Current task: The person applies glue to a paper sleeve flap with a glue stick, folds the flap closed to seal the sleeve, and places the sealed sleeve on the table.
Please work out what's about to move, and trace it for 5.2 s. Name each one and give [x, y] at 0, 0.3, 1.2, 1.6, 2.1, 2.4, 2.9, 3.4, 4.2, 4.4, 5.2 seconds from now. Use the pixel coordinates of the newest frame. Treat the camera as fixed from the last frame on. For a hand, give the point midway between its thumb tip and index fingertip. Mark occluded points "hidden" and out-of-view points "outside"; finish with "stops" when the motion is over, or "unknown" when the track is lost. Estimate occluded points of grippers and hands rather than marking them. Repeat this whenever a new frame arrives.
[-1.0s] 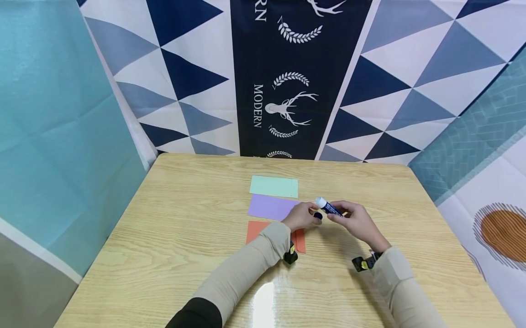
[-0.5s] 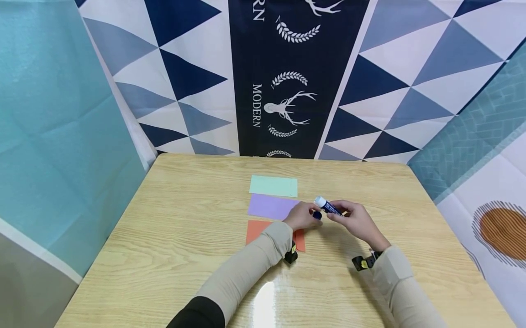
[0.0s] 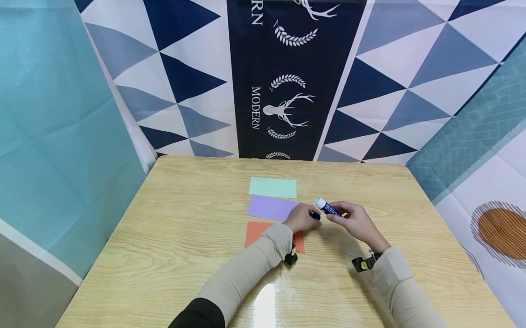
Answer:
blue and white glue stick: [330, 210] [329, 210] [327, 209] [326, 208] [319, 210] [316, 210] [313, 213] [312, 215] [307, 218] [307, 218] [303, 218]
dark blue glue stick cap: [316, 216] [314, 215] [309, 209] [300, 205] [293, 206] [292, 206] [292, 210] [291, 211] stops
left hand: [330, 220] [328, 218] [323, 212] [313, 208] [307, 208] [307, 206] [305, 211] [305, 213] [303, 214] stops
right hand: [335, 211] [334, 212] [332, 211] [330, 211] [324, 212] [321, 212] [318, 215] [318, 216] [313, 220] [313, 220] [308, 219]

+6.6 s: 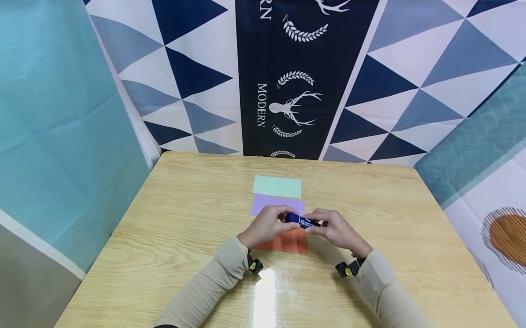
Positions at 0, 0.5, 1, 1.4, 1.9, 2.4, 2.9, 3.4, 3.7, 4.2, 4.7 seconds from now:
blue and white glue stick: [307, 222] [305, 222] [310, 222] [311, 219] [316, 214] [323, 210] [331, 209] [335, 213] [337, 216] stops
dark blue glue stick cap: [293, 218] [290, 216] [296, 217] [298, 214] [304, 207] [312, 203] [321, 201] [326, 206] [328, 211] stops
left hand: [308, 223] [306, 221] [311, 221] [312, 216] [306, 209] [297, 205] [290, 202] [285, 201] stops
right hand: [311, 224] [309, 223] [313, 224] [315, 221] [321, 215] [329, 212] [339, 211] [343, 215] [345, 219] stops

